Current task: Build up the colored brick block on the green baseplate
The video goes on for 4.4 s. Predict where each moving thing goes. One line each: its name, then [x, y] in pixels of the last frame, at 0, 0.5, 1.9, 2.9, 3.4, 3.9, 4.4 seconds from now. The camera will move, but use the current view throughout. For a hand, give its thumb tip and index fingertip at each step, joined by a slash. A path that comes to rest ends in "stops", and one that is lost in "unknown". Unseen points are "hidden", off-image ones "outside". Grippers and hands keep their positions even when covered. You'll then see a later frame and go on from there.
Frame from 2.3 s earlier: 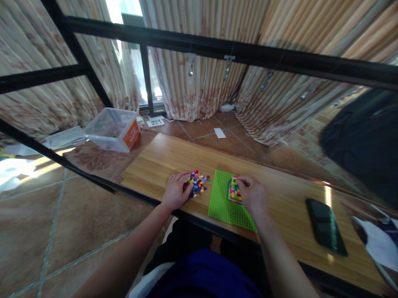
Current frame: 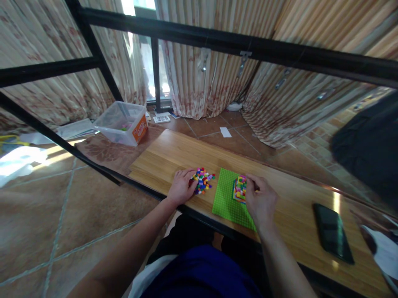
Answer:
right hand: [249, 180]/[243, 177] [214, 178]/[211, 177] [249, 183]/[244, 181] [249, 184]/[242, 182] [248, 185]/[241, 183] [247, 181]/[241, 177] [216, 175]/[212, 175]

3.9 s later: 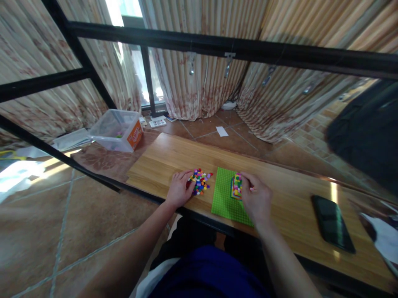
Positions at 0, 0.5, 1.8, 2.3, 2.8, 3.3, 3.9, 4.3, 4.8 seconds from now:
small red brick: [211, 174] [211, 173] [245, 178] hidden hidden hidden hidden hidden hidden
small lilac brick: [209, 176] [209, 176] [209, 176] [209, 176] [209, 176] [209, 176] [209, 176] [207, 175] [217, 181]
right hand: [243, 179]/[237, 175] [213, 175]/[209, 176] [247, 181]/[242, 177] [250, 183]/[244, 180] [251, 186]/[242, 181] [251, 186]/[241, 180] [220, 179]/[213, 178] [208, 176]/[205, 178] [219, 180]/[217, 181]

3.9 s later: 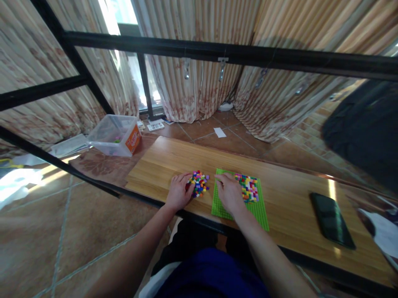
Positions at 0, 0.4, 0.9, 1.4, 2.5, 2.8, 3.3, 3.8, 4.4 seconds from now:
small lilac brick: [208, 176] [206, 177] [216, 182] [250, 180] hidden hidden hidden hidden hidden
small white brick: hidden hidden [207, 187] [207, 187] [207, 187] [207, 187] [207, 187] [207, 187] [234, 183]
right hand: [219, 180]/[212, 179] [207, 178]/[204, 180] [218, 182]/[216, 182] [252, 183]/[247, 182] [249, 176]/[247, 173] [246, 177]/[244, 174] [245, 177]/[244, 173] [208, 188]/[205, 189] [235, 185]/[231, 182]

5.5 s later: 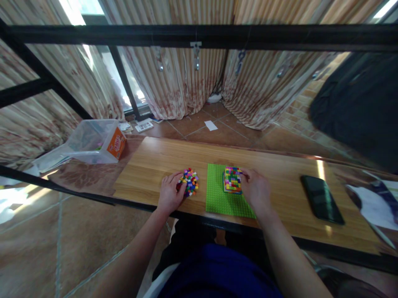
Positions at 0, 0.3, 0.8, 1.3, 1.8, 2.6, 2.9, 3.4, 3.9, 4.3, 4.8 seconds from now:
right hand: [244, 175]/[239, 172] [245, 174]/[241, 172] [244, 174]/[242, 171] [244, 171]/[245, 167] [243, 169]/[244, 166] [241, 172]/[240, 168] [204, 189]/[199, 190] [197, 188]/[193, 188] [245, 178]/[240, 176] [246, 174]/[241, 169] [245, 173]/[240, 166]

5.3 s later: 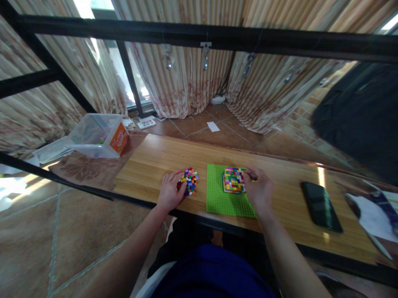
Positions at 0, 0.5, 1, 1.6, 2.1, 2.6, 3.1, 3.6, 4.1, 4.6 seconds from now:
right hand: [246, 173]/[245, 168] [246, 174]/[243, 169] [251, 172]/[251, 168] [245, 171]/[242, 169] [240, 170]/[240, 169] [245, 170]/[242, 167] [241, 186]/[244, 175] [201, 190]/[195, 189] [193, 187]/[191, 187] [212, 186]/[209, 186]

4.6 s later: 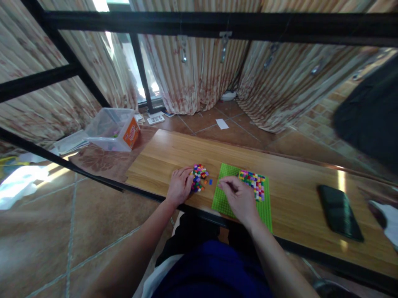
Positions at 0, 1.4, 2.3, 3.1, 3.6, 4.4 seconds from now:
right hand: [222, 183]/[218, 183] [255, 192]/[253, 190] [262, 180]/[259, 177] [258, 173]/[253, 174] [259, 173]/[253, 174] [264, 175]/[253, 175]

